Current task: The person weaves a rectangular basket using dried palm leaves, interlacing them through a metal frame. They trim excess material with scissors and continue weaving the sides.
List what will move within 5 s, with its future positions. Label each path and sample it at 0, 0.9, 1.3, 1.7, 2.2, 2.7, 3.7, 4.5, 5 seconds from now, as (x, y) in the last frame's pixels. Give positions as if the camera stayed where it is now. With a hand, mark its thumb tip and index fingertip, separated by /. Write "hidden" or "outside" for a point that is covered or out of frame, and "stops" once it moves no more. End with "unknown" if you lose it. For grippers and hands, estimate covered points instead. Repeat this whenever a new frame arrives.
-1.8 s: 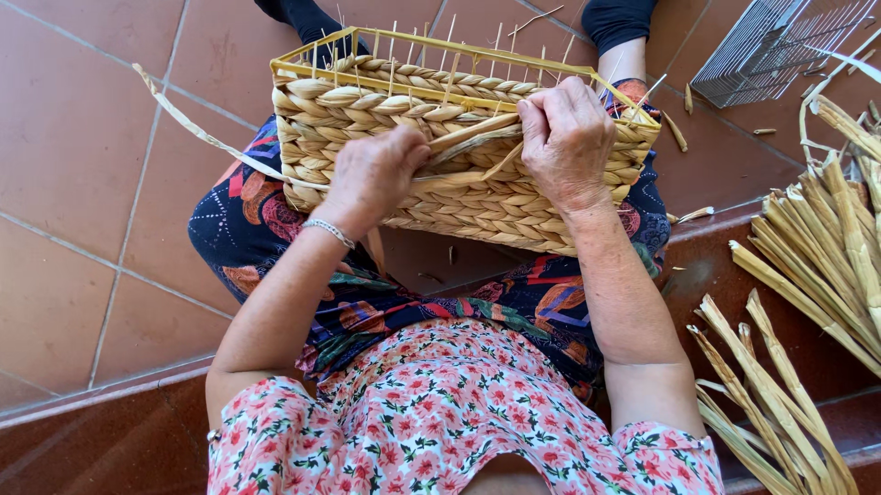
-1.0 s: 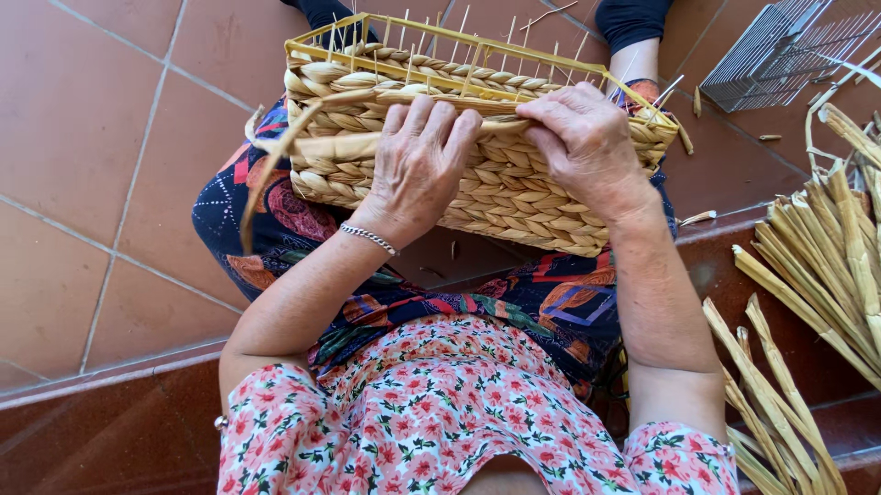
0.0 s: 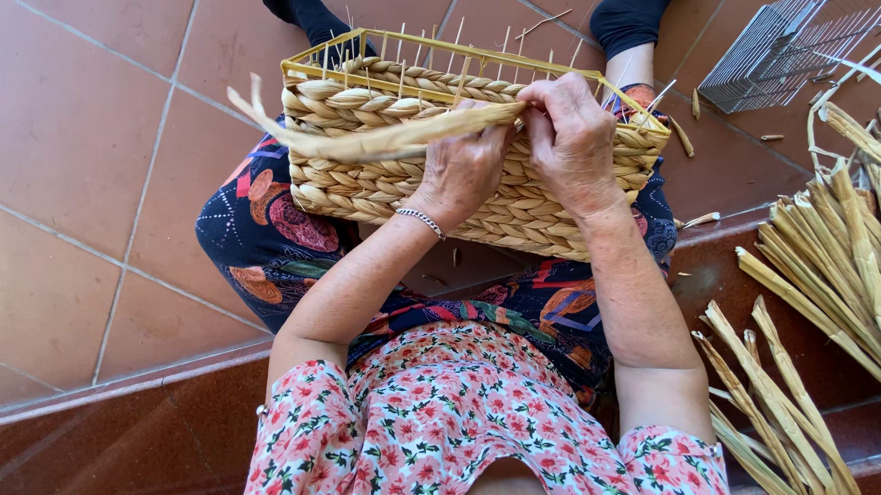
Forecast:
rectangular woven basket with metal frame: (471, 148) (468, 145) (465, 150) (469, 146) (471, 130) (476, 120) (477, 121) (479, 112) (481, 126)
long pale dried leaf strand: (379, 140) (297, 122) (343, 119) (345, 121) (304, 145) (368, 133) stops
narrow tan dried leaf strand: (364, 140) (400, 188) (317, 195) (254, 177) (426, 26) (504, 39) (580, 15) (549, 148) (523, 130)
left hand: (501, 133)/(505, 116) (411, 136)/(391, 126) (417, 174)/(423, 159) (414, 177)/(420, 141) (466, 121)/(471, 93) (472, 147)/(490, 122) (471, 106)/(504, 112) (495, 114)/(500, 118) (459, 81)/(446, 75)
right hand: (530, 107)/(528, 95) (504, 102)/(518, 98) (513, 117)/(491, 106) (503, 147)/(485, 108) (500, 149)/(493, 128) (502, 149)/(495, 133) (485, 162)/(500, 148) (495, 144)/(514, 122) (501, 136)/(525, 100)

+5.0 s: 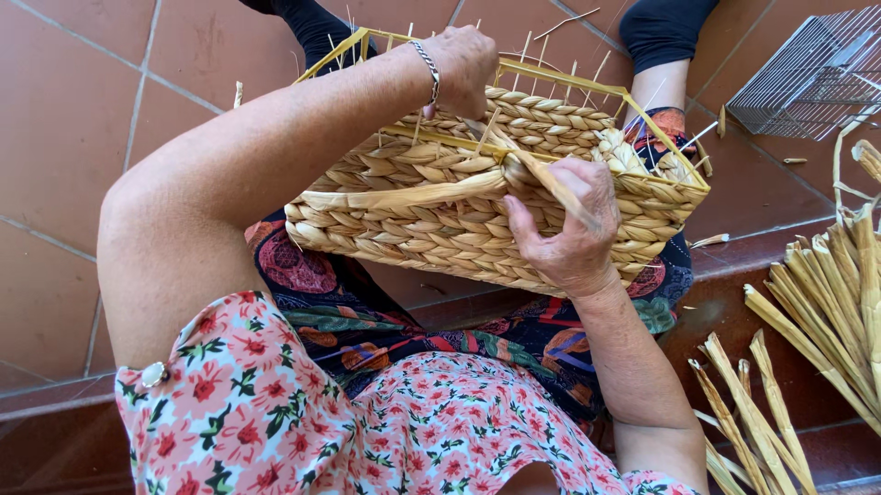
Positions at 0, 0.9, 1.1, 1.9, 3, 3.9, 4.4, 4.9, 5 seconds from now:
rectangular woven basket with metal frame: (493, 173) (496, 181) (496, 189) (491, 179) (489, 189) (494, 195) (498, 194) (492, 200) (490, 203)
long pale dried leaf strand: (379, 199) (379, 199) (379, 199) (379, 199) (379, 199) (379, 199) (342, 207) (305, 216) (293, 232)
narrow tan dried leaf strand: (537, 168) (475, 121) (451, 106) hidden hidden hidden hidden (447, 200) (437, 220)
left hand: (469, 110)/(455, 101) (472, 101)/(472, 100) (424, 91)/(422, 62) (489, 136)/(476, 128) (415, 166)/(407, 146) (449, 120)/(435, 121) (538, 178)/(538, 146) (402, 226)/(399, 220) (379, 231)/(373, 230)
right hand: (516, 197)/(548, 174) (640, 195)/(654, 192) (627, 204)/(641, 201) (521, 164)/(530, 142) (490, 206)/(461, 180) (506, 192)/(514, 142) (519, 172)/(520, 131) (518, 169)/(509, 136) (528, 183)/(518, 145)

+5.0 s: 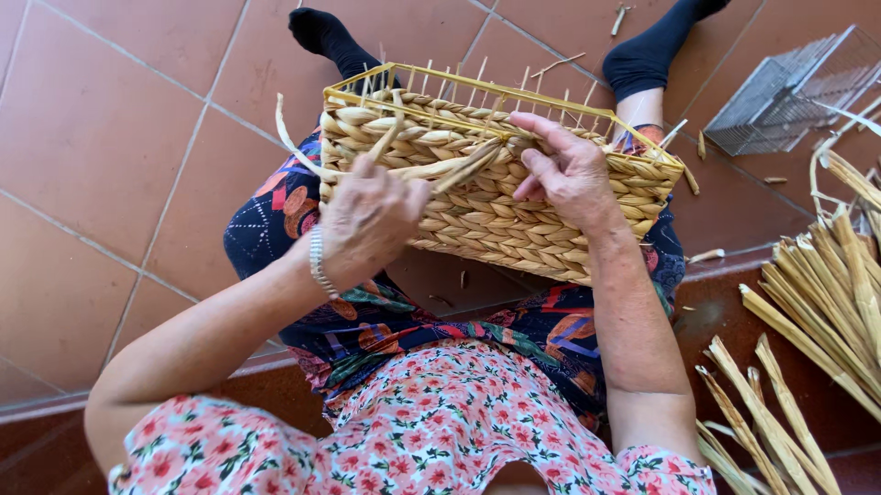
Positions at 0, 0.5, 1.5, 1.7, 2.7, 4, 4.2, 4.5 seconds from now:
rectangular woven basket with metal frame: (498, 173) (491, 173) (526, 203) (525, 208) (526, 202) stops
long pale dried leaf strand: (337, 176) (376, 175) (376, 175) (459, 227) (442, 251) (362, 263) (352, 273) (321, 239)
narrow tan dried leaf strand: (454, 173) (456, 154) (401, 216) (391, 213) (380, 238) (455, 245) (455, 237) (426, 242)
left hand: (404, 192)/(400, 191) (341, 199)/(316, 209) (382, 247)/(391, 231) (432, 256)/(429, 243) (505, 209)/(510, 190) (428, 220)/(417, 220) (432, 228)/(417, 231) (407, 226)/(404, 218)
right hand: (530, 154)/(521, 123) (663, 204)/(684, 182) (628, 190)/(641, 177) (533, 207)/(528, 183) (525, 183)/(522, 173) (500, 176)/(513, 174) (497, 167)/(511, 169) (495, 158)/(495, 161)

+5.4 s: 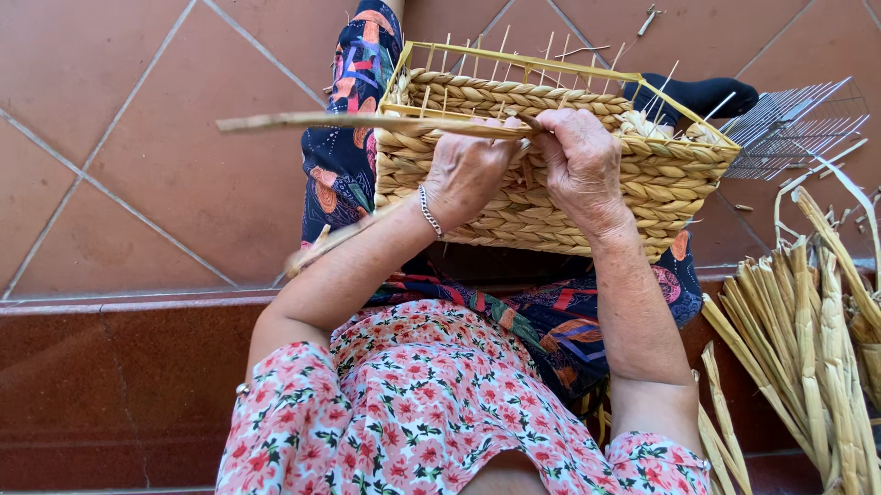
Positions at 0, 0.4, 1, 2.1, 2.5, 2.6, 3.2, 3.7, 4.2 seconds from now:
long pale dried leaf strand: (351, 231) (323, 245) (497, 170) (361, 204) (384, 105) (387, 122) (378, 117) (365, 177) (362, 158)
narrow tan dried leaf strand: (372, 122) (386, 122) (370, 136) (376, 140) (373, 175) (370, 190) (412, 195) (447, 199) (471, 173)
left hand: (512, 149)/(515, 132) (492, 162)/(515, 126) (482, 142)/(479, 114) (450, 183)/(449, 167) (474, 174)/(485, 148) (480, 147)/(489, 119) (486, 175)/(497, 156) (438, 155)/(430, 152) (460, 178)/(451, 153)
right hand: (534, 133)/(537, 120) (522, 136)/(518, 125) (516, 129)/(526, 133) (514, 137)/(499, 123) (509, 136)/(511, 126) (513, 137)/(514, 127) (497, 123)/(498, 118) (488, 116)/(503, 122) (486, 115)/(479, 112)

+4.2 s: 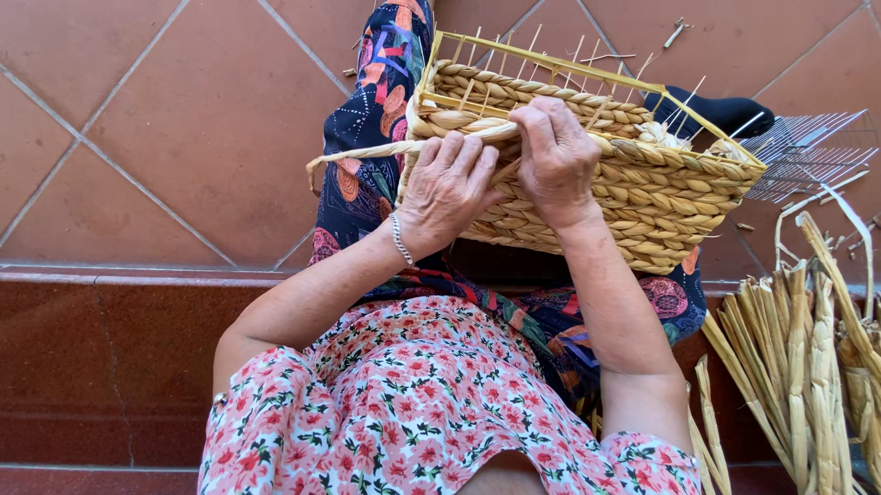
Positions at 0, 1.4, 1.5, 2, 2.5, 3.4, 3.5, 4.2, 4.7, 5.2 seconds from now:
rectangular woven basket with metal frame: (578, 154) (576, 155) (576, 156) (583, 158) (589, 163) (575, 153) (574, 151) (555, 151) (568, 149) (572, 151)
long pale dried leaf strand: (392, 148) (393, 157) (394, 158) (368, 148) (455, 149) (382, 146) (382, 144) (438, 119) (334, 117) (307, 164)
narrow tan dried leaf strand: (502, 173) (386, 95) (408, 130) (382, 161) (443, 114) (369, 106) (350, 174) (427, 169) (436, 228) (412, 59)
left hand: (490, 178)/(485, 152) (501, 163)/(506, 149) (497, 168)/(511, 144) (477, 135)/(474, 128) (432, 110)/(411, 98) (490, 107)/(494, 86) (491, 105)/(492, 96) (419, 123)/(414, 118) (430, 169)/(445, 143) (461, 95)/(469, 66)
right hand: (523, 116)/(518, 112) (515, 120)/(524, 115) (511, 124)/(517, 119) (505, 115)/(517, 111) (506, 96)/(512, 101) (506, 119)/(506, 112) (506, 115)/(506, 108) (480, 109)/(488, 110) (474, 107)/(468, 94) (480, 108)/(479, 98)

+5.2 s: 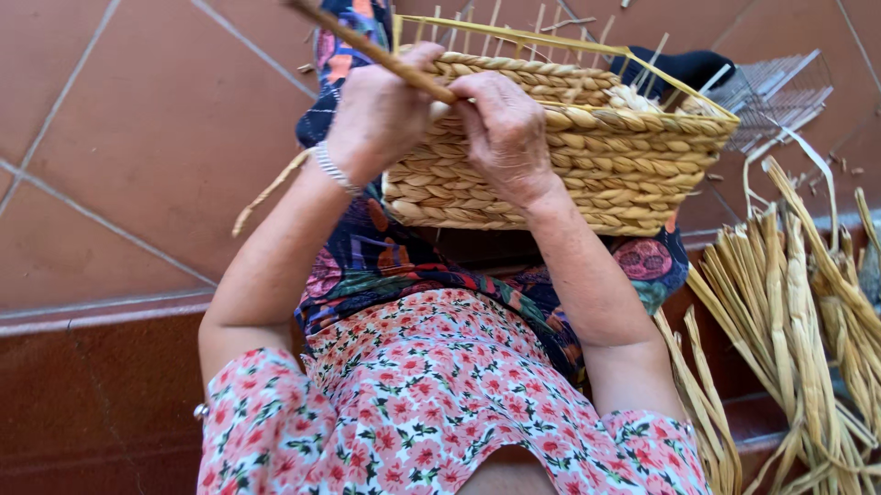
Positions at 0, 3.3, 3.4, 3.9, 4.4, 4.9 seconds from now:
rectangular woven basket with metal frame: (553, 132) (481, 124) (477, 116) (492, 106) (488, 108) (461, 117)
long pale dried leaf strand: (282, 179) (350, 158) (380, 143) (283, 196) (277, 201) (341, 148)
narrow tan dried leaf strand: (379, 55) (362, 91) (354, 87) (314, 63) (327, 80) (339, 71)
wide cream dried leaf with bent tip: hidden (217, 64) (167, 97) (248, 106) (257, 130) (285, 113)
left hand: (433, 85)/(438, 55) (218, 92)/(202, 76) (338, 115)/(327, 98) (429, 112)/(413, 98) (394, 155)/(389, 117) (321, 170)/(308, 157)
right hand: (456, 98)/(453, 88) (430, 95)/(429, 85) (433, 101)/(433, 95) (433, 112)/(433, 113) (430, 75)/(432, 52) (434, 113)/(416, 83)

